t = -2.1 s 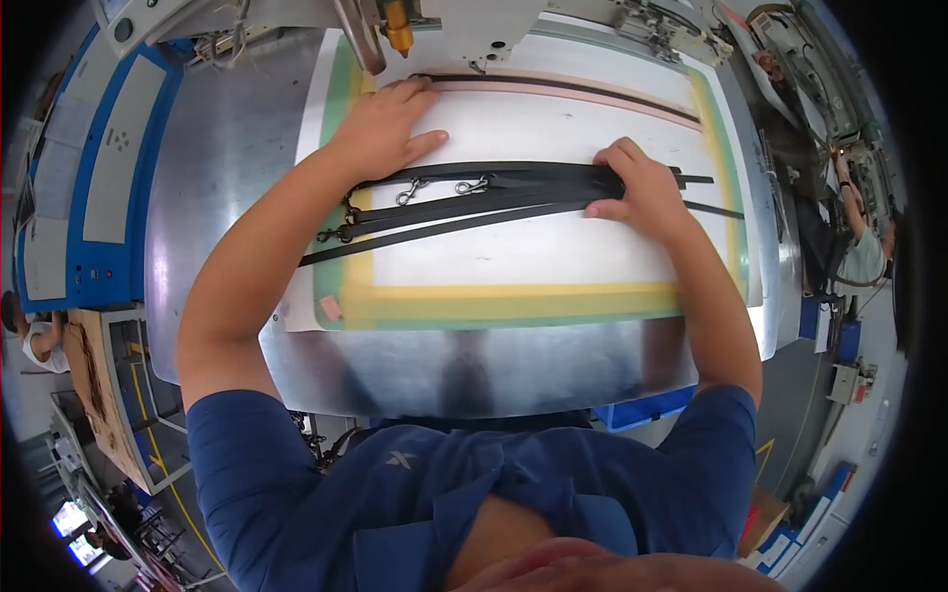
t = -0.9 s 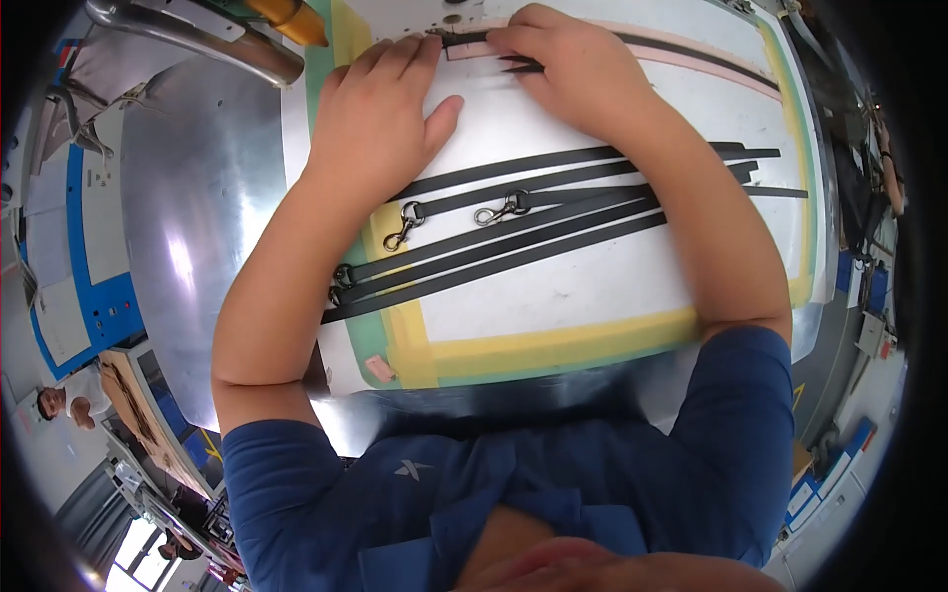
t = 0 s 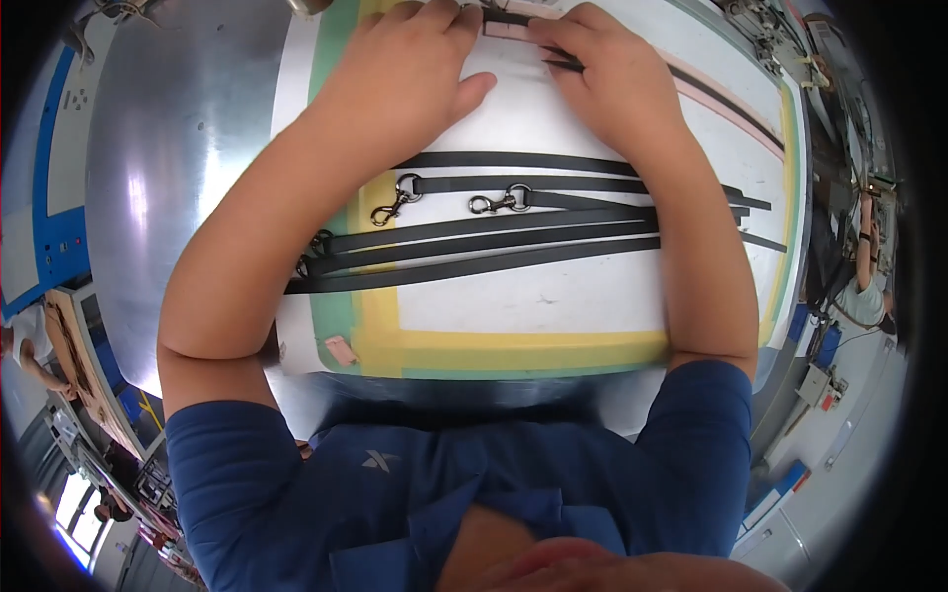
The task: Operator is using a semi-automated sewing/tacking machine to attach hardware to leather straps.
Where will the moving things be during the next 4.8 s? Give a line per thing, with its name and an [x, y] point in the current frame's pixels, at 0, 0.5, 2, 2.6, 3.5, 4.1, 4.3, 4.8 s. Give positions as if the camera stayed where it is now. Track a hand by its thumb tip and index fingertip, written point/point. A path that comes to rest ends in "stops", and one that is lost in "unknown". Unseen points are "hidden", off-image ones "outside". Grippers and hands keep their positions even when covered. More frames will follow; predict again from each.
black leather strap with snap hook: [675, 73] [679, 74] [619, 46] [596, 39] [608, 43] [612, 45] [584, 37] [595, 43]
thread snips with black blades: [569, 62] [569, 63] [659, 85] [637, 82] [677, 99] [716, 120] [720, 124] [733, 136]
left hand: [477, 73]/[473, 13] [475, 74]/[471, 13] [488, 67]/[490, 16] [529, 77]/[524, 22] [600, 98]/[605, 46] [631, 113]/[638, 62] [634, 114]/[640, 62] [650, 125]/[654, 72]
right hand: [557, 58]/[542, 36] [556, 57]/[542, 37] [659, 88]/[643, 62] [642, 86]/[628, 57] [677, 102]/[665, 71] [717, 123]/[706, 95] [722, 128]/[711, 98] [737, 139]/[727, 112]

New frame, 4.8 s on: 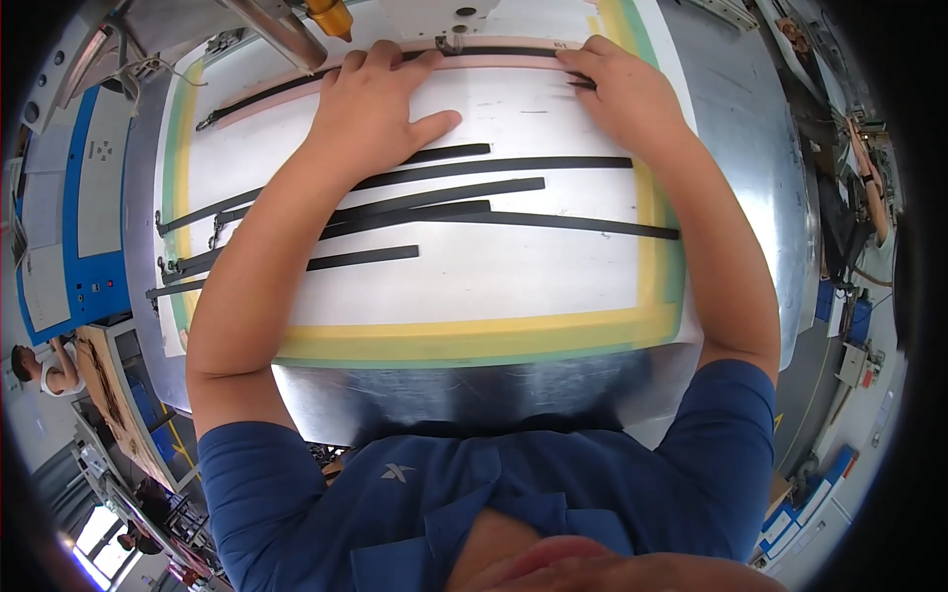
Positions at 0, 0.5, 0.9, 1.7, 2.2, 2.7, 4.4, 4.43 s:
black leather strap with snap hook: [407, 56] [330, 76] [349, 71] [355, 69] [350, 68] [330, 78] [377, 214] [390, 218]
thread snips with black blades: [587, 83] [580, 87] [600, 92] [602, 103] [592, 103] [589, 105] hidden hidden
right hand: [590, 83]/[568, 58] [583, 89]/[563, 63] [604, 93]/[580, 63] [597, 102]/[577, 80] [584, 100]/[566, 80] [582, 106]/[561, 79] [452, 333]/[444, 317] [455, 355]/[441, 333]

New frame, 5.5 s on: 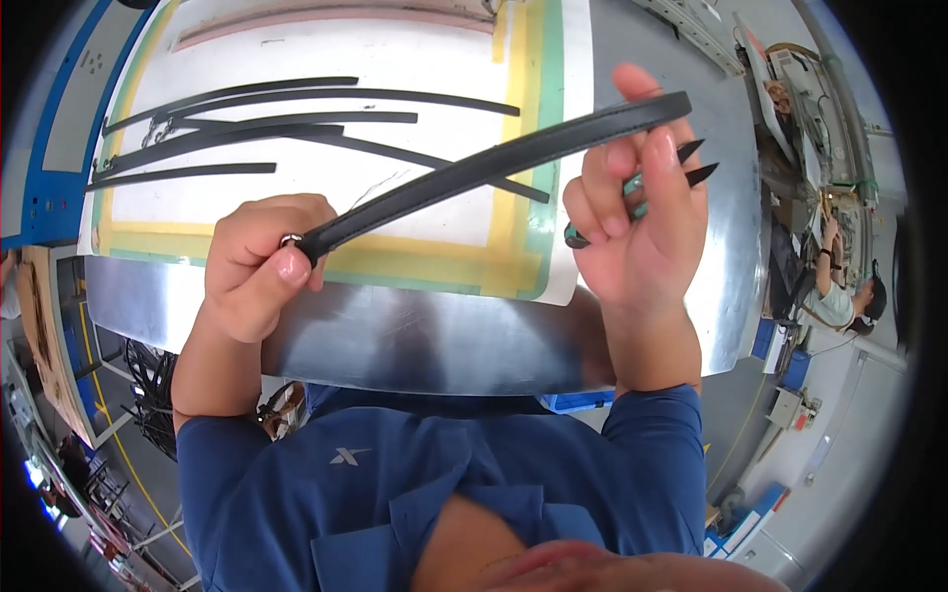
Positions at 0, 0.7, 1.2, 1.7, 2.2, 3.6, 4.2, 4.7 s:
black leather strap with snap hook: [496, 161] [584, 134] [626, 143] [611, 139] [631, 149] hidden [677, 404] hidden
thread snips with black blades: [640, 195] [763, 213] [795, 220] [799, 207] [821, 227] hidden hidden hidden
left hand: [298, 261]/[308, 277] [279, 235]/[280, 259] [313, 233]/[348, 217] [340, 277]/[350, 283] [328, 296]/[334, 306] [314, 177]/[325, 184] [344, 194]/[348, 199] [381, 217]/[379, 215]
right hand: [656, 132]/[605, 67] [794, 176]/[774, 85] [821, 180]/[805, 178] [789, 135]/[764, 165] [819, 163]/[795, 182] unknown

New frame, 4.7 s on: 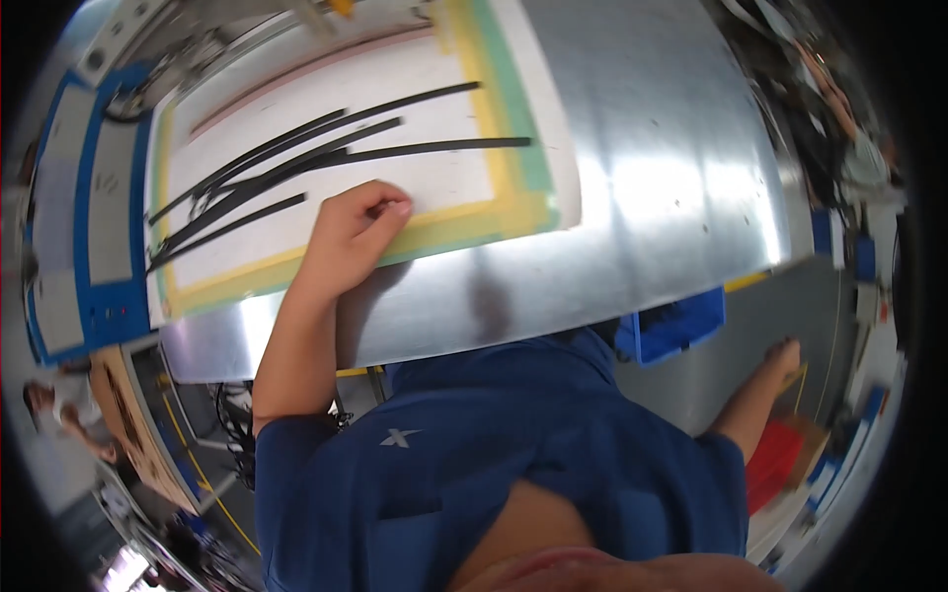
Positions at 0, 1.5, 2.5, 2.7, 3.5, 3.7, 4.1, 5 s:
black leather strap with snap hook: [222, 231] [113, 194] [379, 65] [370, 65] [373, 46] [368, 49] [427, 10] [427, 13]
thread snips with black blades: hidden [554, 100] [427, 41] [370, 71] [372, 52] [371, 58] stops
left hand: [398, 210]/[398, 210] [96, 264]/[96, 243] [320, 91]/[317, 82] [325, 94]/[321, 77] [308, 89]/[317, 66] [297, 89]/[315, 68] stops
right hand: [786, 327]/[783, 329] [526, 105]/[517, 80] [410, 55]/[401, 34] [358, 83]/[350, 66] [367, 51]/[351, 52] [367, 52]/[351, 60] [365, 53]/[344, 63] [360, 56]/[343, 61]

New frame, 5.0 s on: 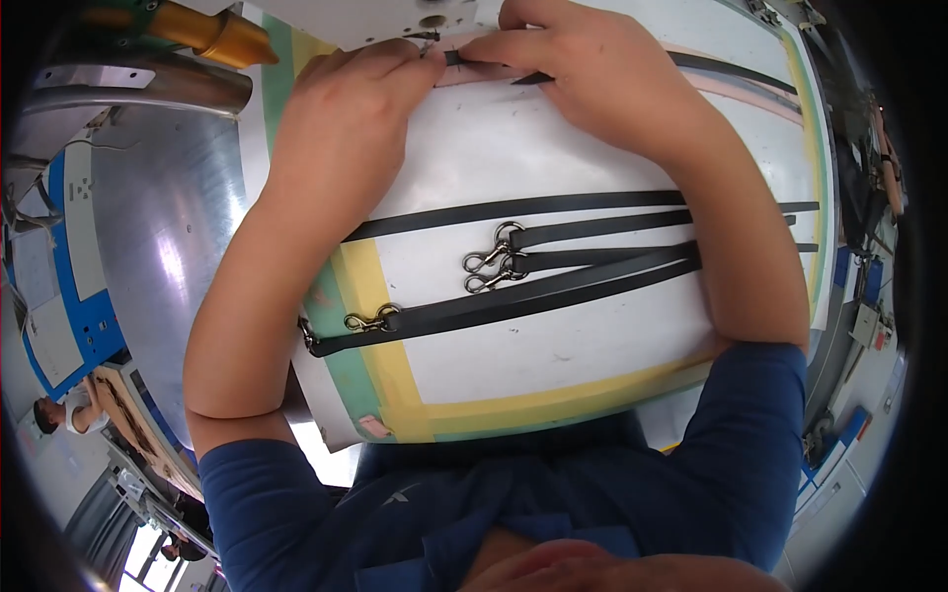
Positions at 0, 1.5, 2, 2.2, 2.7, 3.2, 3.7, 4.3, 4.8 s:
black leather strap with snap hook: [678, 59] [484, 39] [638, 47] [643, 51] [596, 45] [653, 62] stops
thread snips with black blades: [538, 78] hidden hidden [811, 123] [733, 100] [533, 93] [522, 92] [523, 93] [516, 97]
left hand: [400, 86]/[431, 62] [381, 83]/[426, 42] [384, 87]/[428, 43] [387, 97]/[425, 52] [430, 94]/[449, 45] [434, 125]/[447, 81] [419, 123]/[423, 76] [434, 118]/[428, 54] [428, 121]/[423, 61]
right hand: [531, 64]/[488, 56] [742, 77]/[775, 71] [803, 110]/[816, 113] [802, 111]/[802, 107] [733, 84]/[740, 83] [532, 96]/[519, 69] [523, 93]/[517, 71] stops

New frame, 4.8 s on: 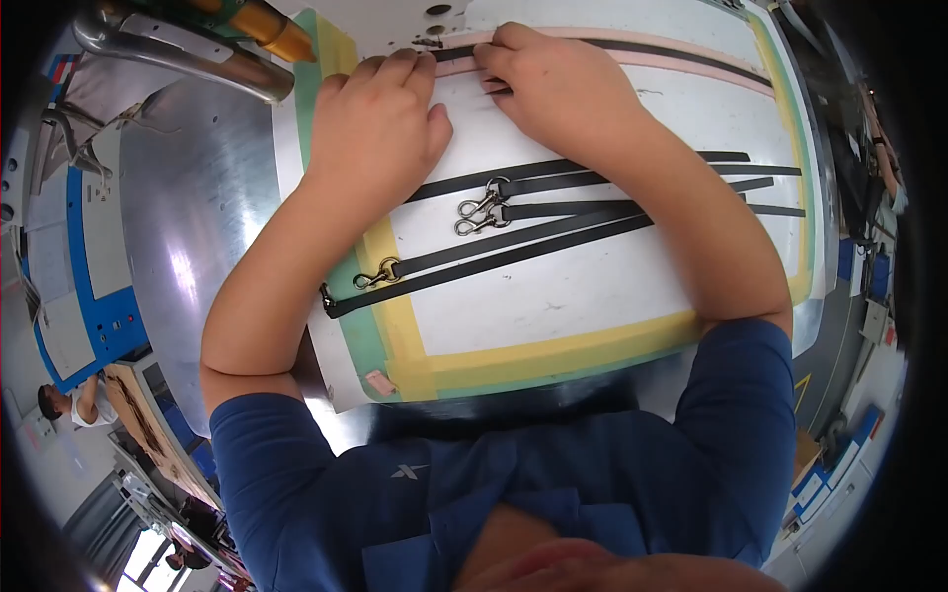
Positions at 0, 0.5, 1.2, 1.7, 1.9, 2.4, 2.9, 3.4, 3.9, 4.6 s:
black leather strap with snap hook: [610, 44] [612, 46] [620, 52] [623, 46] [631, 47] [594, 40] [549, 35] [528, 33] [522, 31] [446, 39]
thread snips with black blades: [501, 87] [507, 88] [498, 81] [568, 62] [556, 63] [545, 59] [621, 56] [597, 55] [643, 58] [662, 61]
left hand: [430, 108]/[425, 61] [440, 109]/[432, 58] [463, 98]/[444, 78] [453, 92]/[443, 65] [439, 98]/[426, 69] [463, 109]/[420, 59] [488, 113]/[433, 55] [537, 112]/[478, 44] [563, 109]/[505, 37] [562, 103]/[507, 37]
right hand: [504, 86]/[502, 72] [507, 90]/[506, 71] [504, 83]/[504, 66] [563, 70]/[558, 49] [554, 72]/[548, 51] [543, 68]/[536, 51] [621, 64]/[613, 47] [601, 61]/[591, 46] [646, 63]/[632, 44] [664, 64]/[658, 53]

